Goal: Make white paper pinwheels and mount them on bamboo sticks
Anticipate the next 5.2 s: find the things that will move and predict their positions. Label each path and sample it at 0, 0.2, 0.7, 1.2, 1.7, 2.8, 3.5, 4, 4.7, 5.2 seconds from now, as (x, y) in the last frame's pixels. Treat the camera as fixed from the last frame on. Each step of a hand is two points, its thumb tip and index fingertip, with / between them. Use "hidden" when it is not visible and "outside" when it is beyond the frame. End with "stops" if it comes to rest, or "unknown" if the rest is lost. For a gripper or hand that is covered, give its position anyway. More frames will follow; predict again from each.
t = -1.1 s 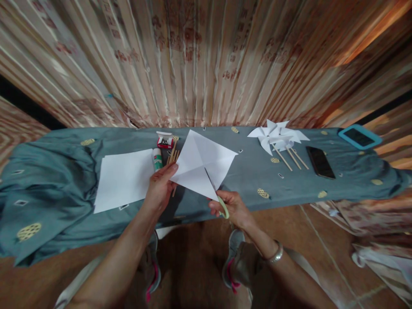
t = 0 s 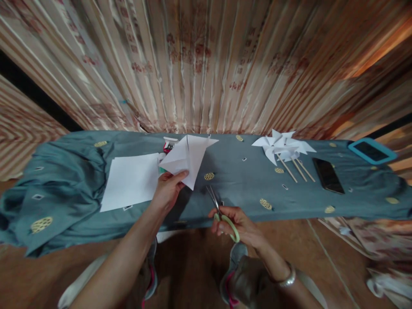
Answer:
creased white paper square: (189, 157) (193, 155) (210, 152) (214, 153) (214, 154) (211, 155) (211, 154) (214, 160) (217, 159) (220, 160)
green-handled scissors: (220, 215) (217, 214) (227, 209) (227, 206) (226, 207) (224, 206) (223, 205) (225, 204) stops
left hand: (191, 172)/(187, 166) (198, 171)/(190, 169) (216, 168)/(211, 167) (216, 172)/(211, 169) (216, 172)/(211, 170) (214, 173)/(209, 172) (213, 173)/(209, 171) (218, 178)/(213, 177) (218, 178)/(213, 176) (221, 180)/(216, 180)
right hand: (216, 226)/(210, 221) (212, 227)/(206, 221) (222, 216)/(215, 213) (221, 212)/(215, 211) (219, 212)/(215, 211) (215, 214)/(215, 211) (213, 215)/(215, 211) (215, 213)/(216, 208) stops

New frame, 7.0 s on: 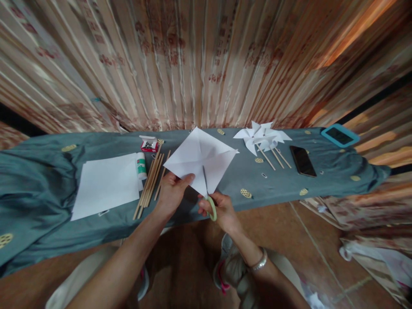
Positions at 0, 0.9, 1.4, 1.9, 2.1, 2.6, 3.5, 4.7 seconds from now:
creased white paper square: (202, 160) (203, 161) (195, 176) (177, 157) (174, 161) (174, 156) (179, 159) (174, 158)
green-handled scissors: (209, 195) (209, 195) (215, 203) (213, 202) (205, 210) (196, 209) (193, 204) (193, 202)
left hand: (195, 175)/(191, 173) (197, 177)/(192, 174) (177, 167)/(177, 166) (171, 166)/(167, 161) (176, 172)/(169, 161) stops
right hand: (197, 203)/(199, 201) (197, 200)/(200, 205) (207, 218)/(209, 216) (210, 211)/(206, 210) (200, 217)/(197, 215) (192, 217)/(187, 213) (186, 211)/(186, 210) (183, 213)/(187, 209)

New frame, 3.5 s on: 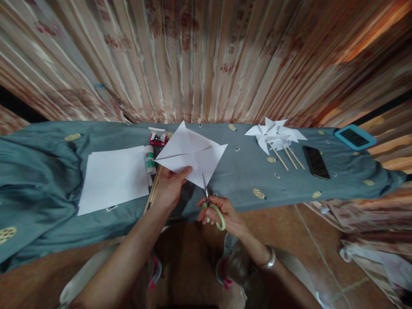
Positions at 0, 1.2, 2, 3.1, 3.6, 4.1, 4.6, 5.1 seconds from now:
creased white paper square: (192, 154) (188, 152) (191, 156) (195, 162) stops
left hand: (193, 167)/(183, 154) (190, 167)/(182, 156) (194, 171)/(183, 157) (197, 175)/(188, 166) (197, 176)/(190, 169) stops
right hand: (203, 210)/(199, 208) (198, 212)/(200, 207) (197, 210)/(199, 206) (197, 208)/(200, 205) stops

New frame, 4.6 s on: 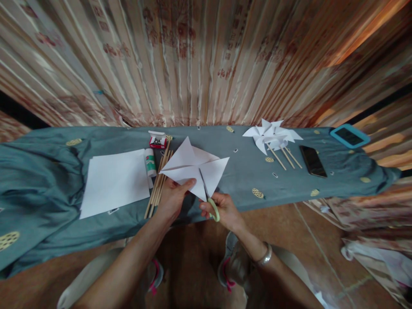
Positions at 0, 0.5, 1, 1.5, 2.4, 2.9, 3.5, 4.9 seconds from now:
creased white paper square: (196, 167) (194, 166) (192, 172) (194, 180) stops
green-handled scissors: (208, 197) (208, 196) (222, 214) (259, 189) (248, 170) (249, 173) stops
left hand: (197, 179)/(189, 173) (197, 179)/(190, 172) (195, 180)/(187, 172) (190, 194)/(180, 178) (201, 205)/(205, 195) (201, 205)/(207, 196) (201, 206)/(207, 196) (202, 200)/(205, 187)
right hand: (197, 207)/(201, 207) (196, 206)/(202, 208) (219, 227)/(218, 227) (247, 195)/(250, 186) (251, 176)/(254, 168) (210, 189)/(207, 177) (209, 186)/(207, 176) (207, 174)/(208, 171)

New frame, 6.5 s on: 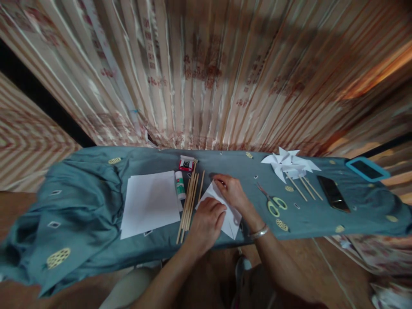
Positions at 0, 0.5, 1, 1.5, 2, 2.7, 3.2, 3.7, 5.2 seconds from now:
green and white glue stick: (180, 185) (180, 185) (180, 181) (201, 210) (244, 213) (238, 194) (234, 196) stops
left hand: (224, 211)/(228, 212) (207, 208)/(211, 209) (199, 200)/(203, 200) (195, 201)/(194, 189) (241, 226)/(234, 218) (221, 221)/(228, 218) (222, 221)/(229, 212) stops
right hand: (217, 181)/(210, 179) (196, 167)/(190, 168) (178, 185)/(182, 178) (202, 211)/(198, 205) (248, 213)/(241, 209) (233, 199)/(232, 195) (229, 203)/(230, 198) (228, 204)/(227, 200) (228, 204)/(228, 201)

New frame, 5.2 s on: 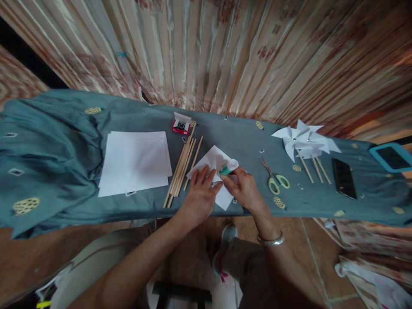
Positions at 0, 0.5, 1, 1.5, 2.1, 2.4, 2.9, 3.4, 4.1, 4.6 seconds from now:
green and white glue stick: (227, 168) (226, 170) (226, 168) (227, 169) (226, 170) (225, 170) (227, 168) (228, 168) (228, 169) (258, 164)
left hand: (214, 191)/(222, 184) (214, 192)/(223, 183) (214, 191)/(222, 183) (215, 192)/(222, 183) (214, 191)/(223, 183) (214, 191)/(222, 183) (214, 191)/(222, 183) (214, 191)/(222, 183) (214, 193)/(222, 182) (215, 181)/(222, 174)
right hand: (222, 176)/(223, 173) (221, 176)/(221, 174) (221, 174)/(222, 172) (222, 176)/(223, 172) (221, 177)/(221, 173) (220, 176)/(221, 172) (222, 174)/(223, 171) (223, 176)/(223, 173) (221, 176)/(223, 175) (252, 168)/(253, 165)

